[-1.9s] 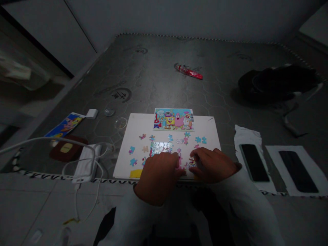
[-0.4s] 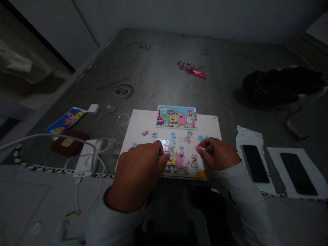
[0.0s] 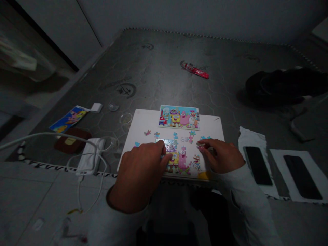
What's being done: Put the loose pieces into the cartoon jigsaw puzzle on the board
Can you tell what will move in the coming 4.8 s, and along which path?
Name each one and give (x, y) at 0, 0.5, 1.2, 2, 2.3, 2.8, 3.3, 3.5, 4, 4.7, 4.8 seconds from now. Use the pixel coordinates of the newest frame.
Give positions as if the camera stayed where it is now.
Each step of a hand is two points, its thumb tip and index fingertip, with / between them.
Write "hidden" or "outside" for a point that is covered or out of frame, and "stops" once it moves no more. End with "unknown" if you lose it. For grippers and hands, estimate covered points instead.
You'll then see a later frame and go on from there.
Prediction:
pink jigsaw piece: (199, 145) (191, 152) (190, 149) (198, 147) (197, 148) stops
left hand: (168, 155)/(160, 156) (172, 160)/(168, 156) (170, 148)/(174, 139) (121, 134)/(130, 127) (131, 135)/(134, 134) (154, 138)/(155, 135) (153, 138)/(153, 136) stops
right hand: (202, 148)/(199, 144) (197, 149)/(192, 143) (195, 151)/(191, 141) (202, 147)/(204, 145) (202, 146)/(205, 145) (206, 146)/(206, 143) (207, 147)/(206, 145) (205, 149)/(205, 145) (204, 148)/(203, 146) stops

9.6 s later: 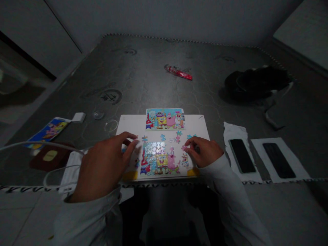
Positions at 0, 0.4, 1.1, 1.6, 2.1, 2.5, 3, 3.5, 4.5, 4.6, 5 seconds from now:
pink jigsaw piece: (184, 148) (184, 148) (184, 148) (185, 149) (185, 149) (183, 149) (179, 147) (175, 154) (172, 153) (172, 153) (174, 156)
left hand: (135, 142)/(136, 141) (135, 144)/(135, 140) (133, 144)/(134, 141) (130, 143)/(134, 138) (129, 142)/(134, 137) (135, 141)/(136, 138) (171, 155)/(170, 145) (169, 157)/(173, 149) (171, 157)/(164, 150) (169, 156)/(164, 150) (163, 156)/(169, 150)
right hand: (187, 148)/(187, 146) (187, 149)/(187, 146) (187, 148)/(188, 147) (185, 149)/(188, 147) (186, 149)/(189, 148) (184, 150)/(187, 150) (181, 148)/(185, 146) (179, 153)/(184, 150) (174, 155)/(174, 148) (174, 155)/(175, 149) (175, 156)/(179, 152)

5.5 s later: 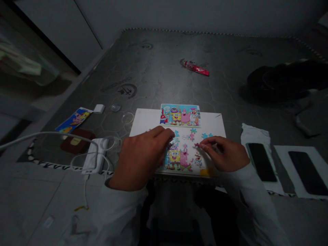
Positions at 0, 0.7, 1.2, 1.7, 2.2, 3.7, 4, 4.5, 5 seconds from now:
left hand: (167, 142)/(170, 138) (136, 139)/(136, 137) (136, 147)/(132, 147) (140, 152)/(134, 152) (145, 152)/(146, 147) (151, 149)/(150, 145) (152, 149)/(151, 145) (149, 147)/(149, 147) (148, 145)/(150, 143)

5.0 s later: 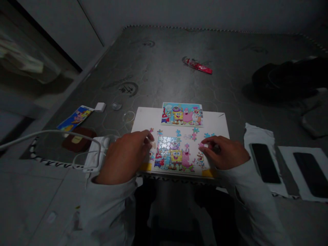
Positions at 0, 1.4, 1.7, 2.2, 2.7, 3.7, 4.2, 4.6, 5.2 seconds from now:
pink jigsaw piece: (201, 146) (195, 158) (195, 159) (191, 160) stops
joined jigsaw pieces with white cartoon squirrel: (200, 160) hidden hidden hidden hidden hidden (205, 160) (209, 161) (205, 162)
left hand: (149, 144)/(152, 142) (180, 164)/(177, 157) (180, 163)/(177, 157) (180, 164)/(177, 157) (180, 163)/(178, 157) (180, 163)/(178, 157) (181, 163)/(178, 157) (182, 162)/(179, 158) (171, 155)/(168, 151)
right hand: (202, 147)/(204, 144) (198, 157)/(195, 157) (199, 158)/(197, 158) (195, 160)/(193, 159) (195, 157)/(190, 158) (195, 158)/(191, 157) (206, 161)/(202, 156) (210, 163)/(209, 155) (208, 153)/(207, 149)

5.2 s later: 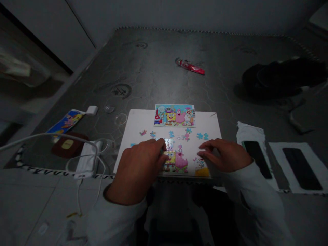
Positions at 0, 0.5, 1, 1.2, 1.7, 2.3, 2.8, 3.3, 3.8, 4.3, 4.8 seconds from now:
pink jigsaw piece: (187, 137) (187, 137) (187, 143) (188, 143) (191, 147) (191, 145) (186, 153) (183, 155) stops
left hand: (165, 156)/(161, 152) (162, 152)/(158, 149) (162, 153)/(158, 149) (162, 154)/(158, 149) (164, 153)/(159, 150) (170, 155)/(165, 153) (179, 158)/(174, 154) (182, 160)/(175, 155) stops
right hand: (201, 152)/(201, 148) (191, 146)/(189, 140) (192, 146)/(191, 141) (190, 147)/(191, 144) (192, 148)/(196, 147) (192, 146)/(191, 143) (190, 148)/(185, 143) (186, 150)/(181, 148) (188, 152)/(185, 147) (190, 148)/(188, 145) (191, 146)/(190, 145)

